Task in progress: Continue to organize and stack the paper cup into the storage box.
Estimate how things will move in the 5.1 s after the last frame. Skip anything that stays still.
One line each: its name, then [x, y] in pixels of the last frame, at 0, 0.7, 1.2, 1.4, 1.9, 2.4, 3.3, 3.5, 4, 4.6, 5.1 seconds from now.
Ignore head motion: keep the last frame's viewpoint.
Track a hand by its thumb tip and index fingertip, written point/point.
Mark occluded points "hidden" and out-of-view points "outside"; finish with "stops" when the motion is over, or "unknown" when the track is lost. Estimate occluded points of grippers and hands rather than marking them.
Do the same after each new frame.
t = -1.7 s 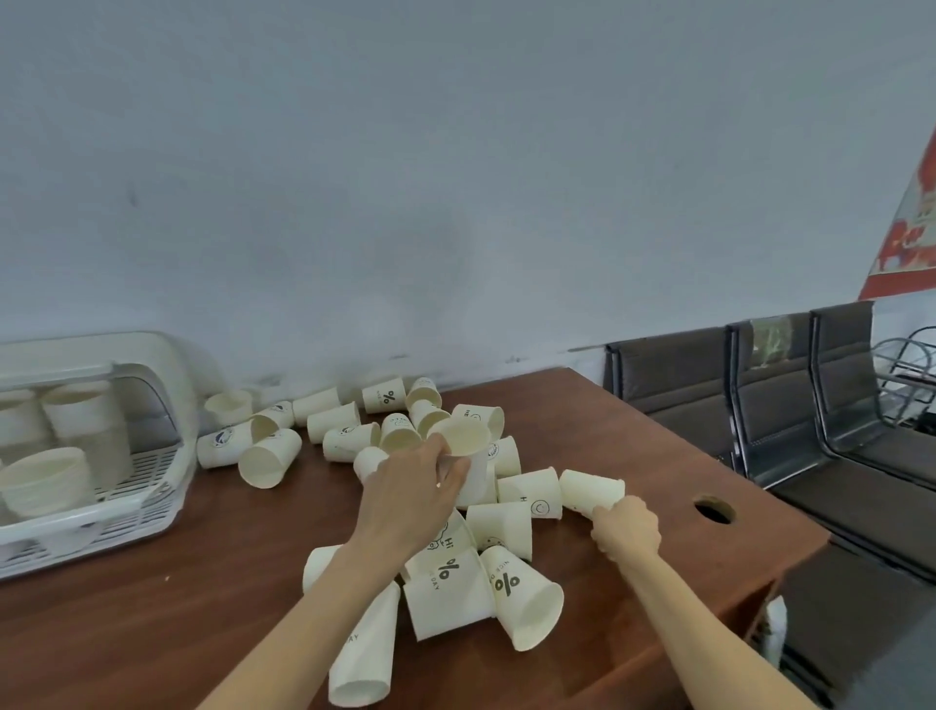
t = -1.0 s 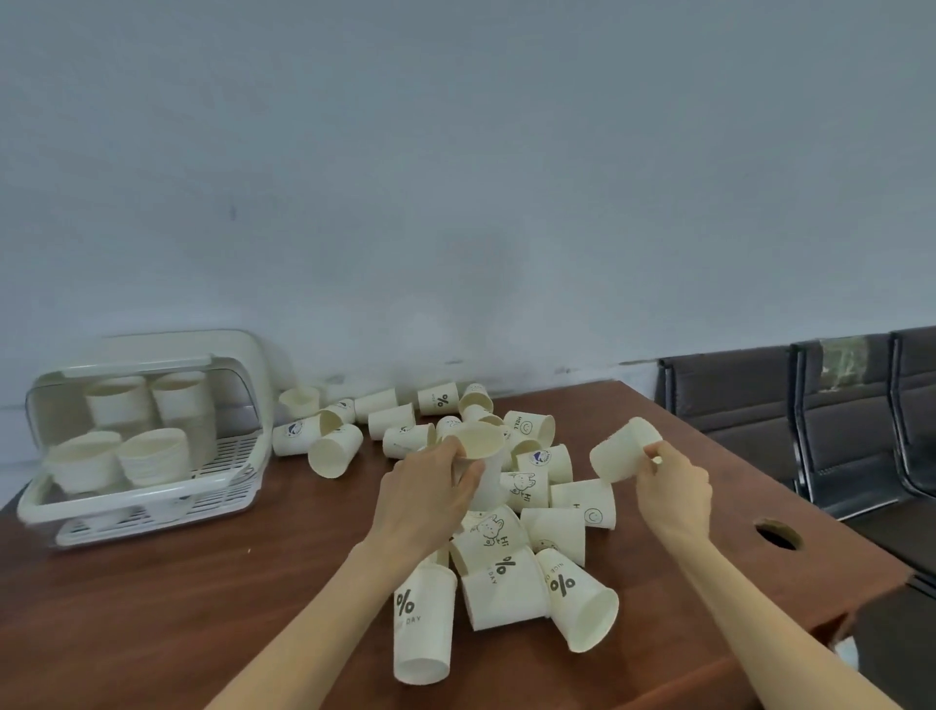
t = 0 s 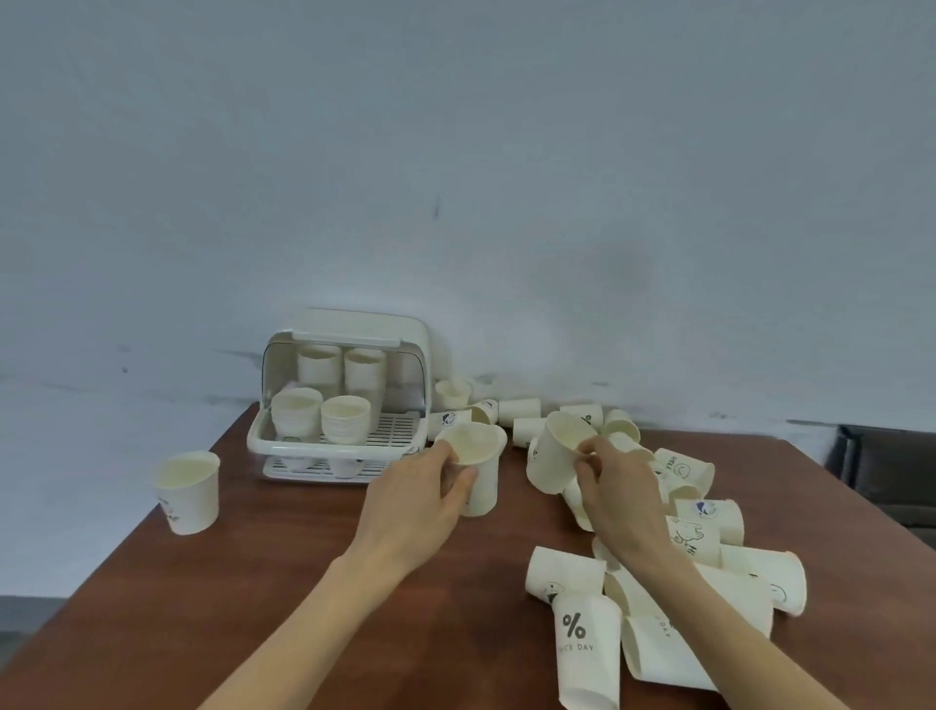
white paper cup: [474, 466] [349, 455] [297, 460] [283, 458] [269, 444] [275, 360] [298, 401] stops
white paper cup: [559, 451] [423, 450] [358, 386] [347, 367] [340, 406] [345, 411] stops
left hand: [474, 464]/[458, 473] [337, 460]/[331, 474] [275, 461]/[275, 480] [262, 455]/[265, 473] [249, 436]/[254, 457] [258, 358]/[265, 379] [276, 410]/[285, 405] [281, 419]/[284, 408] [297, 432]/[297, 420] [358, 468]/[361, 467] [443, 485]/[445, 480]
right hand: [582, 454]/[577, 452] [439, 449]/[438, 448] [379, 384]/[379, 387] [369, 367]/[368, 367] [363, 410]/[357, 411] [358, 439]/[353, 423] [359, 442]/[355, 415] [362, 442]/[356, 417] [361, 447]/[361, 397] [432, 482]/[425, 454] [509, 469]/[499, 455]

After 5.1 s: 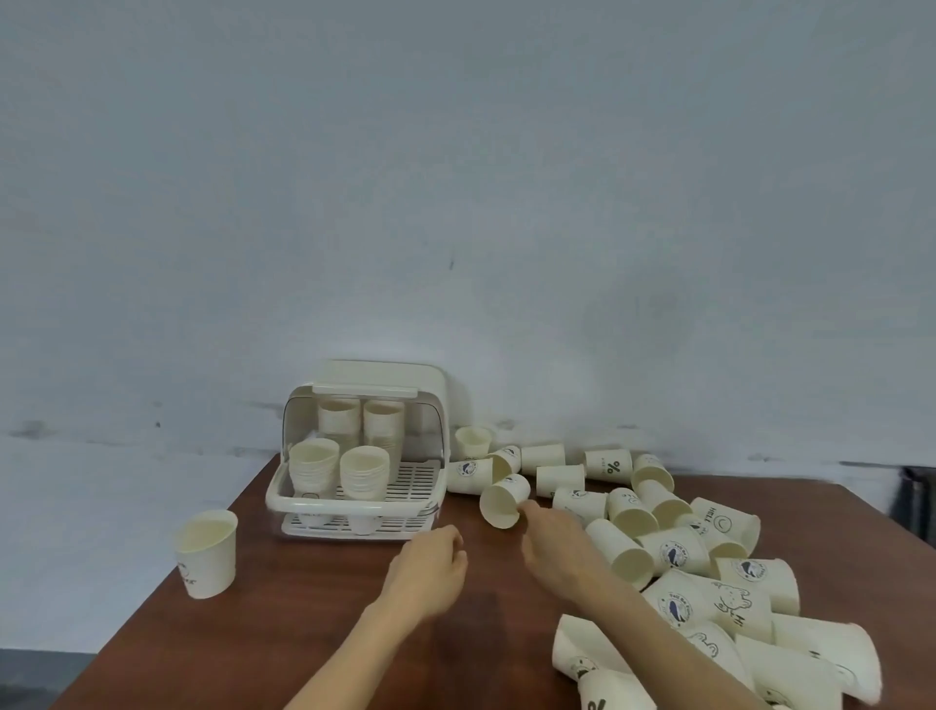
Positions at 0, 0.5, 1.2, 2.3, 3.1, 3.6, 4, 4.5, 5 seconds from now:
paper cup with blue logo: [505, 501] [505, 501] [509, 493] [540, 492] [543, 490] [540, 489] [520, 493] [466, 493] [387, 496]
white paper cup: [652, 473] [652, 473] [652, 473] [645, 470] [656, 449] [620, 439] [575, 451] [524, 468] [447, 468]
left hand: [462, 546]/[465, 539] [509, 525]/[503, 510] [516, 509]/[527, 517] [531, 520]/[538, 499] [542, 510]/[544, 512] [539, 513]/[538, 506] [521, 509]/[521, 505] [459, 496]/[457, 496] [363, 502]/[371, 499]
right hand: [531, 530]/[521, 512] [588, 529]/[573, 511] [600, 525]/[583, 511] [666, 474]/[658, 469] [688, 456]/[679, 455] [647, 446]/[646, 450] [601, 453]/[597, 455] [542, 465]/[544, 469] [463, 466]/[467, 472]

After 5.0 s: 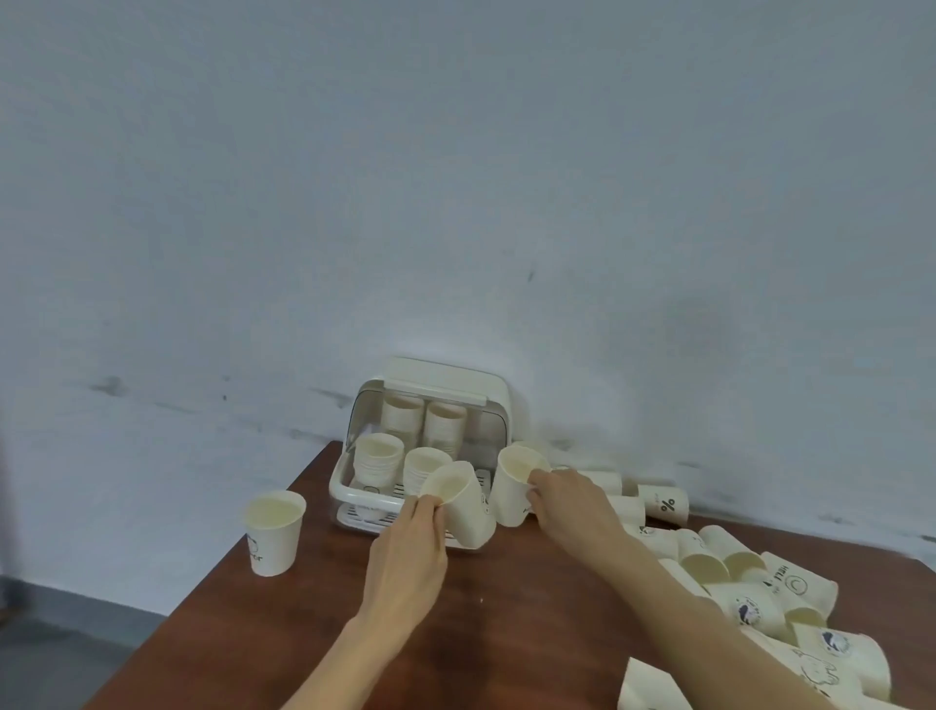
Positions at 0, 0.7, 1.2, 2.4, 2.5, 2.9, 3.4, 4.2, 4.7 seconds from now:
paper cup with blue logo: [461, 504] [396, 489] [392, 470] [381, 444] stops
white paper cup: [516, 483] [434, 452] [432, 461] stops
paper cup with blue logo: [651, 689] [651, 689] [651, 689] [651, 689] [651, 689] [651, 689] [651, 689] [651, 689] [685, 704]
left hand: [439, 506]/[444, 504] [377, 493]/[382, 492] [367, 464]/[372, 468] [363, 463]/[372, 445] [366, 468]/[373, 448] [372, 474]/[372, 437] [436, 499]/[435, 489] [625, 643]/[632, 628] [682, 702]/[726, 692]
right hand: [538, 484]/[539, 491] [456, 462]/[450, 460] [450, 495]/[441, 470] [451, 500]/[444, 451] [451, 499]/[443, 452] [452, 504]/[445, 448] [504, 527]/[498, 508] [676, 586]/[661, 569] [743, 624]/[725, 608]

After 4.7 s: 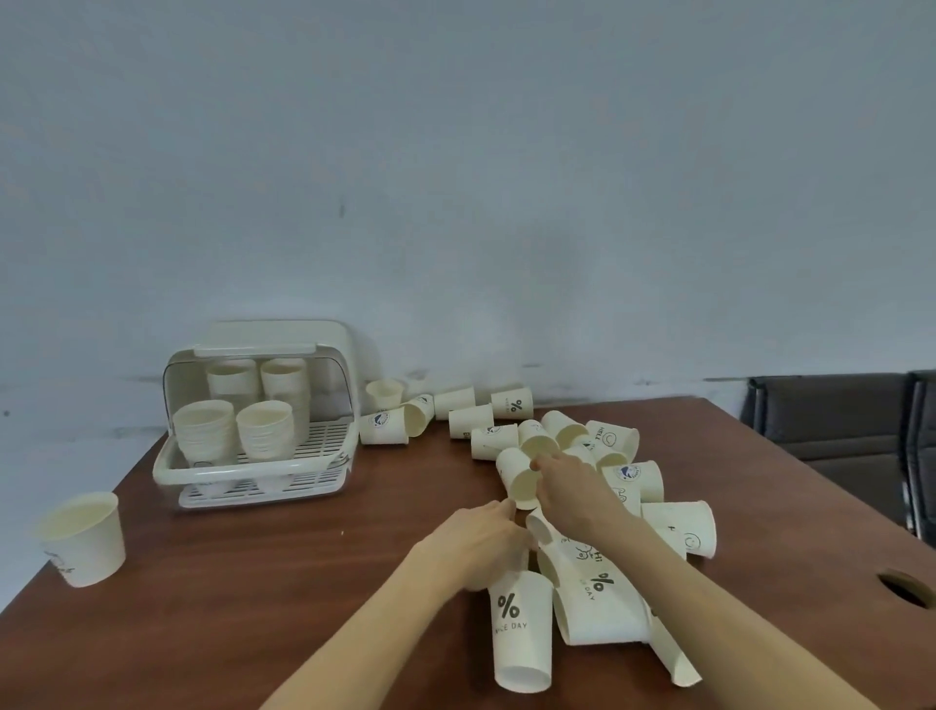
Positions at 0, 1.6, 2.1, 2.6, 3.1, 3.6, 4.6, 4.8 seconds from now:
paper cup with blue logo: [518, 553] [456, 488] [460, 480] [459, 480] [459, 480] [414, 479] [248, 466] [226, 466]
paper cup with percent sign: [563, 429] [563, 429] [554, 421] [547, 412] [522, 389] [484, 401] [307, 404] [285, 396]
left hand: [505, 552]/[539, 533] [439, 497]/[453, 482] [455, 509]/[461, 490] [447, 554]/[458, 524] [442, 494]/[453, 483] [407, 484]/[412, 480] [251, 453]/[243, 470] [228, 452]/[223, 470]
right hand: [549, 478]/[538, 470] [548, 457]/[538, 456] [564, 426]/[570, 426] [561, 407]/[569, 407] [541, 395]/[533, 391] [503, 401]/[500, 397] [316, 394]/[321, 395] [294, 385]/[298, 387]

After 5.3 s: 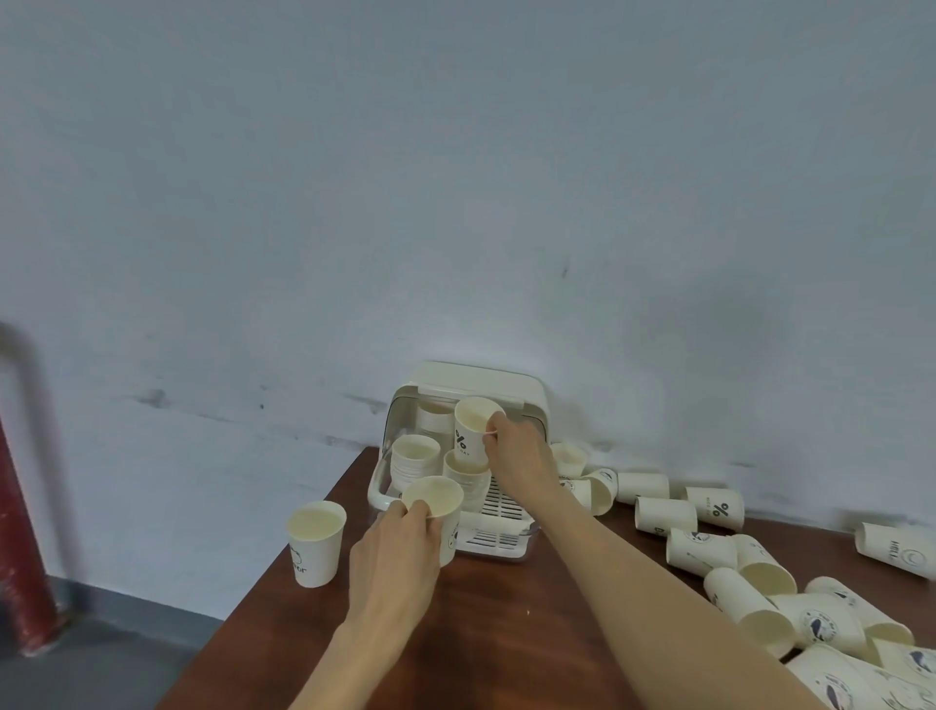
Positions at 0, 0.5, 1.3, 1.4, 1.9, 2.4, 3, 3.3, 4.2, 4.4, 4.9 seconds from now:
paper cup with blue logo: [436, 517] [424, 516] [424, 426] [422, 432] [418, 453] [416, 452] stops
paper cup with percent sign: [475, 430] [467, 462] stops
paper cup printed % NICE DAY: outside outside outside outside outside outside outside outside outside [548, 703] [654, 625]
left hand: [437, 505]/[428, 518] [421, 501]/[415, 512] [416, 421]/[415, 434] [419, 424]/[415, 434] [399, 458]/[407, 450] [414, 468]/[413, 450] [461, 543]/[463, 524] outside outside [577, 706]/outside [711, 612]/[696, 622]
right hand: [494, 432]/[497, 435] [486, 464]/[482, 466] [488, 481]/[481, 473] [491, 481]/[484, 474] [494, 485]/[482, 471] [497, 489]/[495, 443] [570, 519]/[562, 514] [573, 540]/[576, 540] [645, 601]/[639, 603] [693, 595]/[685, 598] [831, 596]/[813, 591]

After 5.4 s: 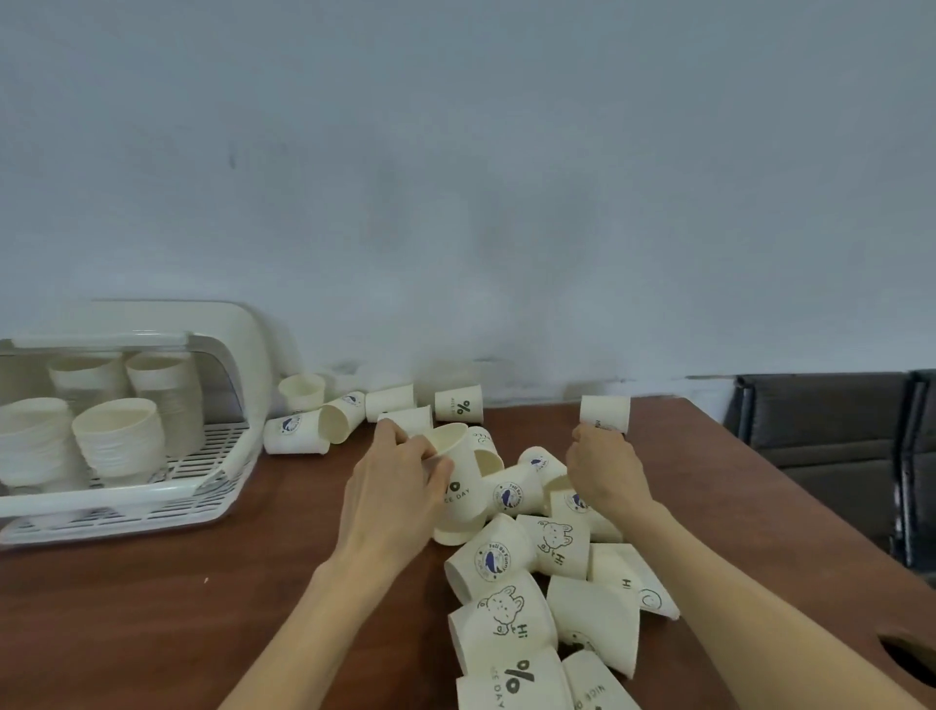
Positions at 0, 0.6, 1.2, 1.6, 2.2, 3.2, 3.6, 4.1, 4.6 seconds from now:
paper cup printed % NICE DAY: [455, 471] [513, 437] [505, 426] [474, 435] [309, 485] outside outside outside outside
paper cup with HELLO smiley: [604, 413] [604, 413] [607, 412] [598, 385] [464, 382] [189, 433] [148, 386] [131, 399] [141, 423]
left hand: [446, 450]/[437, 466] [515, 420]/[507, 426] [509, 416]/[503, 419] [474, 427]/[465, 430] [257, 475]/[257, 482] outside outside outside outside
right hand: [586, 447]/[583, 454] [629, 429]/[634, 427] [613, 432]/[625, 424] [616, 397]/[613, 394] [478, 385]/[475, 387] [167, 428]/[174, 440] [113, 376]/[127, 389] [102, 404]/[111, 412] [119, 442]/[126, 435]

